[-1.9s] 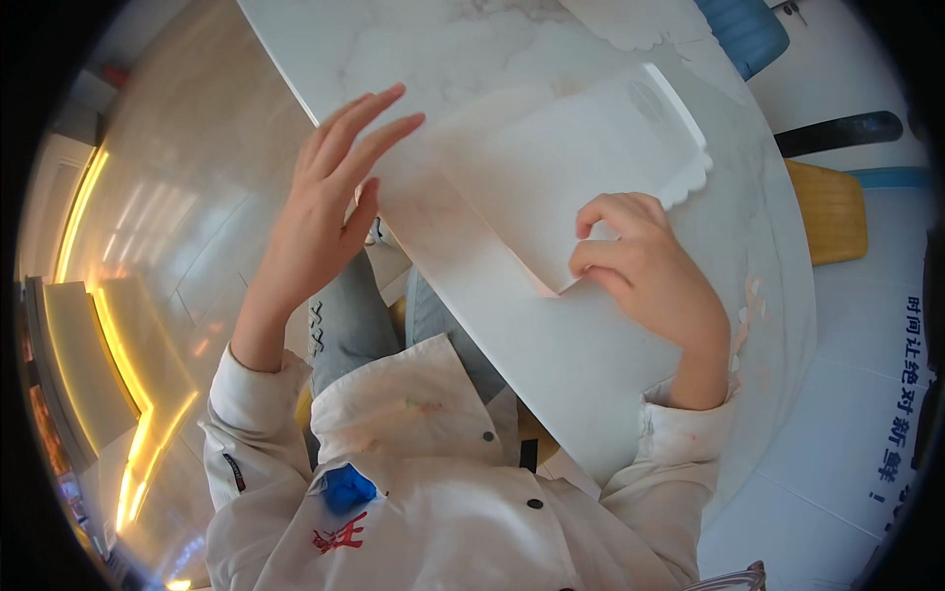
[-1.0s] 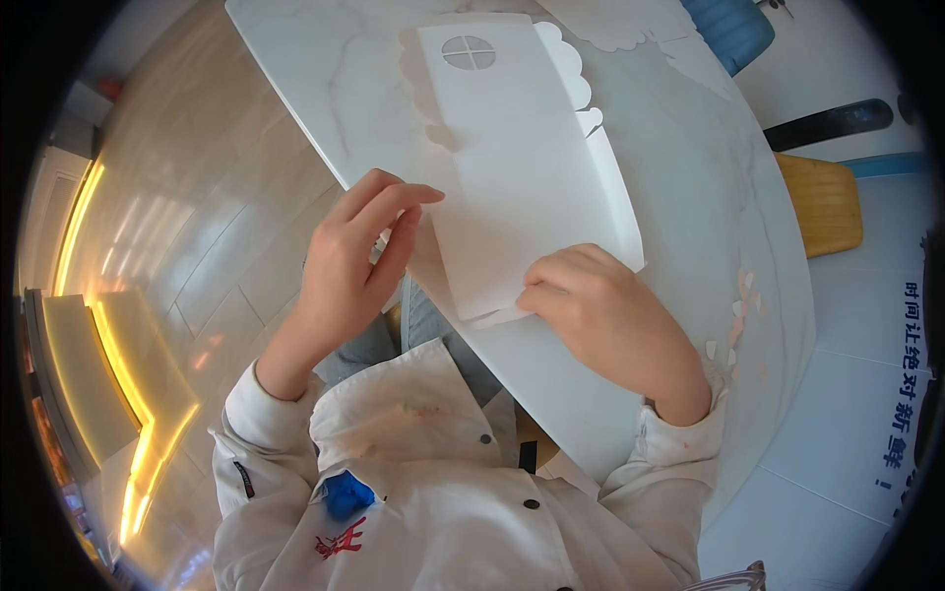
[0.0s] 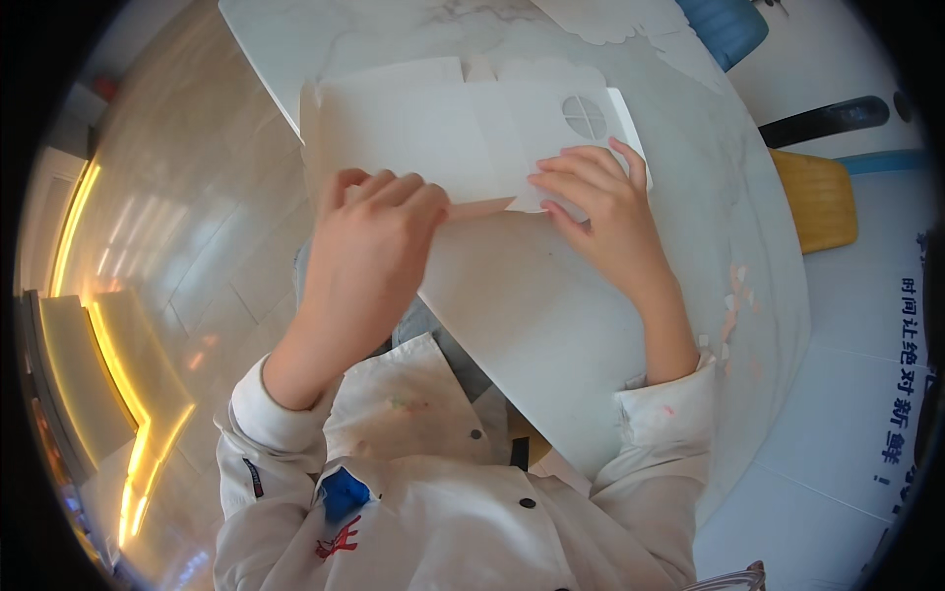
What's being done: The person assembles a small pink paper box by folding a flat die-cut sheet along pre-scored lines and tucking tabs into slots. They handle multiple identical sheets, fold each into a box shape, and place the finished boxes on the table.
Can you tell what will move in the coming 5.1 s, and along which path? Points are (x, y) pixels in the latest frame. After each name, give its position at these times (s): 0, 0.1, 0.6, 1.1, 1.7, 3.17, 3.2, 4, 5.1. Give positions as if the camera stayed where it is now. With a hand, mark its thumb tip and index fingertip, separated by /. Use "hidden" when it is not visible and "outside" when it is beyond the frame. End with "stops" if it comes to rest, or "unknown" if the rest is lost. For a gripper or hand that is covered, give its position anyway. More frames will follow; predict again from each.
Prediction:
pink paper box with round window and white inside: (472, 140) (471, 142) (471, 129) (532, 153) (546, 151) (531, 123) (530, 123) (527, 120) (494, 108)
left hand: (425, 212)/(425, 213) (407, 201)/(409, 206) (430, 203)/(430, 208) (479, 232)/(478, 235) (494, 229)/(501, 229) (504, 203)/(509, 205) (504, 203)/(509, 205) (508, 192)/(514, 195) (474, 170)/(484, 167)
right hand: (545, 210)/(539, 190) (529, 236)/(526, 211) (546, 203)/(551, 218) (560, 237)/(569, 261) (561, 237)/(552, 245) (565, 205)/(568, 187) (565, 204)/(568, 186) (553, 194)/(560, 188) (557, 203)/(573, 160)

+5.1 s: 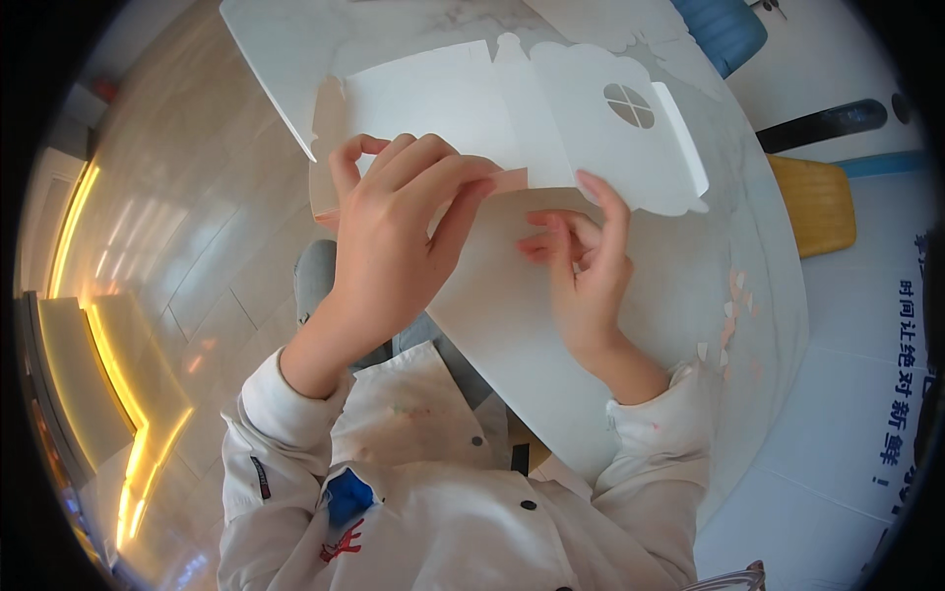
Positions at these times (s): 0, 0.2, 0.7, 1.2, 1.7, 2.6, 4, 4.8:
pink paper box with round window and white inside: (495, 121) (514, 120) (525, 145) (513, 132) (497, 125) (452, 111) (441, 113) (483, 125)
left hand: (475, 184)/(485, 181) (486, 191)/(496, 185) (487, 231)/(482, 223) (507, 215)/(499, 217) (496, 204)/(492, 206) (464, 193)/(477, 181) (469, 214)/(458, 212) (490, 214)/(496, 210)
right hand: (556, 215)/(572, 172) (577, 199)/(578, 181) (586, 242)/(583, 242) (560, 231)/(558, 213) (534, 213)/(537, 205) (509, 204)/(501, 199) (505, 198)/(548, 111) (518, 206)/(510, 135)

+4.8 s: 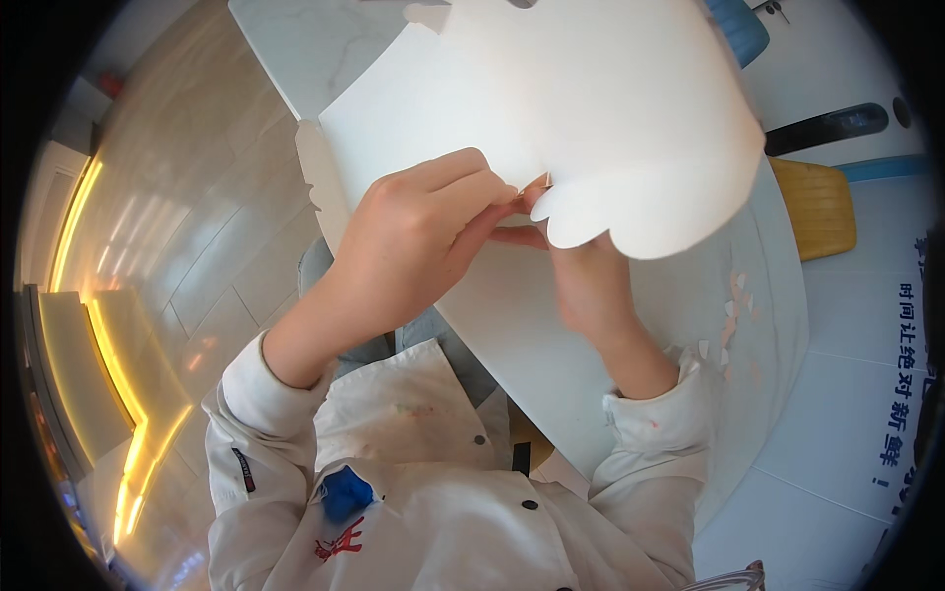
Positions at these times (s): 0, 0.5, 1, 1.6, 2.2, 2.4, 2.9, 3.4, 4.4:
pink paper box with round window and white inside: (495, 118) (463, 109) (470, 109) (475, 122) (524, 195) (517, 194) (463, 170) (461, 164) (491, 143)
left hand: (500, 205)/(507, 200) (481, 213)/(491, 204) (498, 204)/(503, 198) (495, 229)/(512, 201) (360, 249)/(419, 217) (391, 282)/(426, 258) (395, 269)/(428, 232) (367, 234)/(389, 204) (436, 230)/(432, 210)
right hand: (527, 198)/(520, 130) (542, 194)/(522, 128) (533, 186)/(528, 142) (518, 192)/(507, 189) (591, 165)/(593, 144) (646, 140)/(670, 110) (492, 350)/(488, 270) (483, 300)/(471, 243) (519, 209)/(514, 207)

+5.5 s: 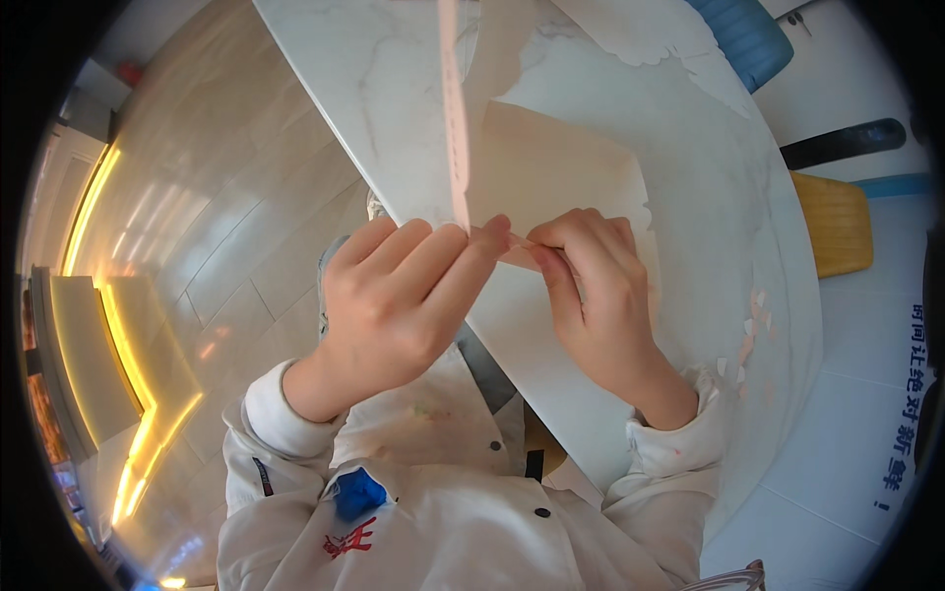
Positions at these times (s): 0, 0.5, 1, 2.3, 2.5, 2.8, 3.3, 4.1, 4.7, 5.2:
pink paper box with round window and white inside: (524, 170) (540, 168) (568, 168) (579, 181) (575, 178) (577, 182) (488, 164) (522, 142) stops
left hand: (450, 265)/(490, 218) (467, 250)/(498, 223) (458, 239)/(479, 213) (451, 241)/(495, 223) (451, 232)/(493, 216) (456, 238)/(494, 229) (438, 232)/(436, 220) (520, 234)/(526, 230) (525, 251)/(532, 255) (541, 256)/(552, 259)
right hand: (534, 248)/(539, 253) (526, 243)/(526, 240) (537, 234)/(543, 230) (543, 242)/(541, 236) (533, 239)/(534, 235) (529, 247)/(521, 228) (618, 301)/(596, 274) (585, 265)/(598, 253) (583, 268)/(602, 273) (584, 269)/(602, 276)

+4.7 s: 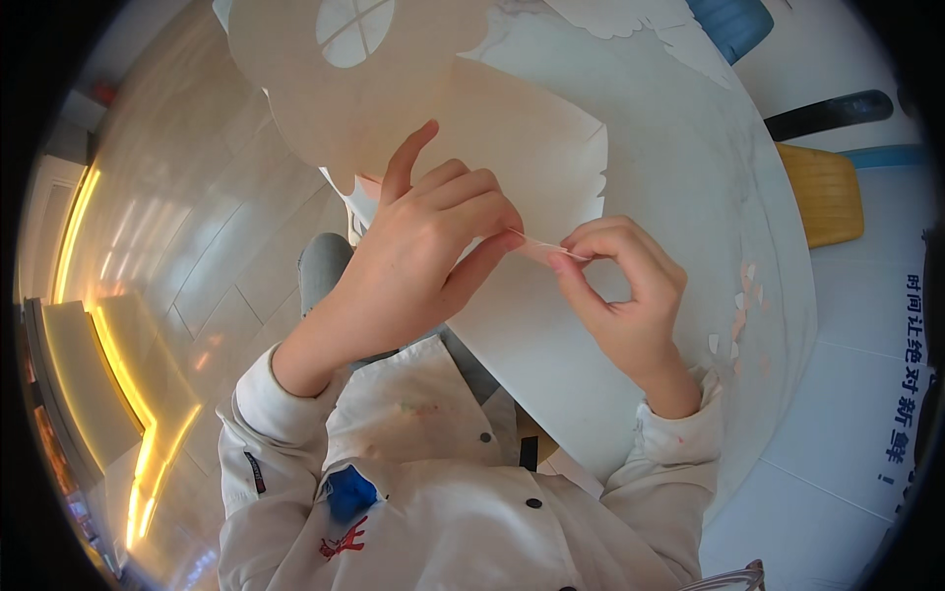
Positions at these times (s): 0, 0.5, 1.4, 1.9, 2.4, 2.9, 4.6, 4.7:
pink paper box with round window and white inside: (480, 133) (484, 131) (502, 136) (493, 138) (472, 167) (472, 150) (442, 245) (446, 248)
left hand: (495, 238)/(501, 242) (512, 242)/(523, 245) (515, 241)/(541, 238) (511, 254)/(527, 254) (434, 282)/(446, 283) (327, 123)/(300, 59) (307, 280)/(322, 177) (310, 279)/(323, 177)
right hand: (557, 252)/(578, 256) (558, 253)/(578, 258) (582, 261)/(607, 267) (569, 260)/(575, 240) (616, 241)/(613, 226) (601, 106)/(602, 95) (529, 188)/(527, 180) (529, 188)/(527, 181)

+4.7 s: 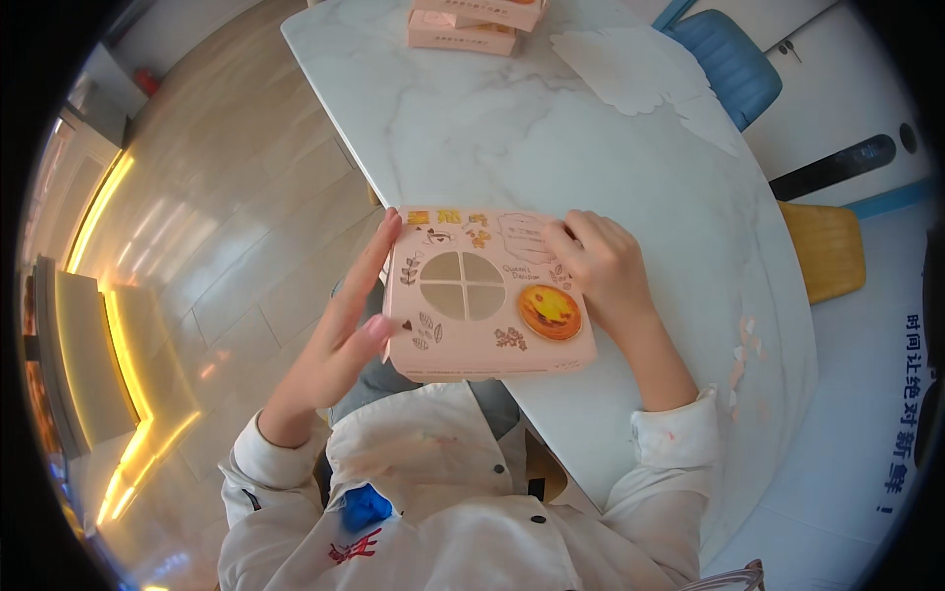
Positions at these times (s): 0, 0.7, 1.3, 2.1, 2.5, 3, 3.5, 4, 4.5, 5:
pink paper box with round window and white inside: (490, 293) (487, 271) (505, 269) (513, 263) (510, 250) (508, 250) (513, 241) (515, 224) (519, 213) (525, 181)
left hand: (379, 303)/(393, 218) (404, 269)/(432, 220) (457, 341)/(463, 236) (442, 314)/(452, 271) (435, 306)/(443, 252) (435, 307)/(432, 263) (420, 287)/(435, 260) (428, 279)/(444, 241) (439, 264)/(450, 239) (460, 235)/(471, 212)
right hand: (560, 249)/(559, 243) (585, 295)/(562, 253) (579, 335)/(550, 287) (533, 360)/(530, 277) (543, 334)/(523, 263) (513, 335)/(514, 262) (549, 318)/(510, 262) (590, 326)/(587, 311) (628, 590)/(648, 580) outside

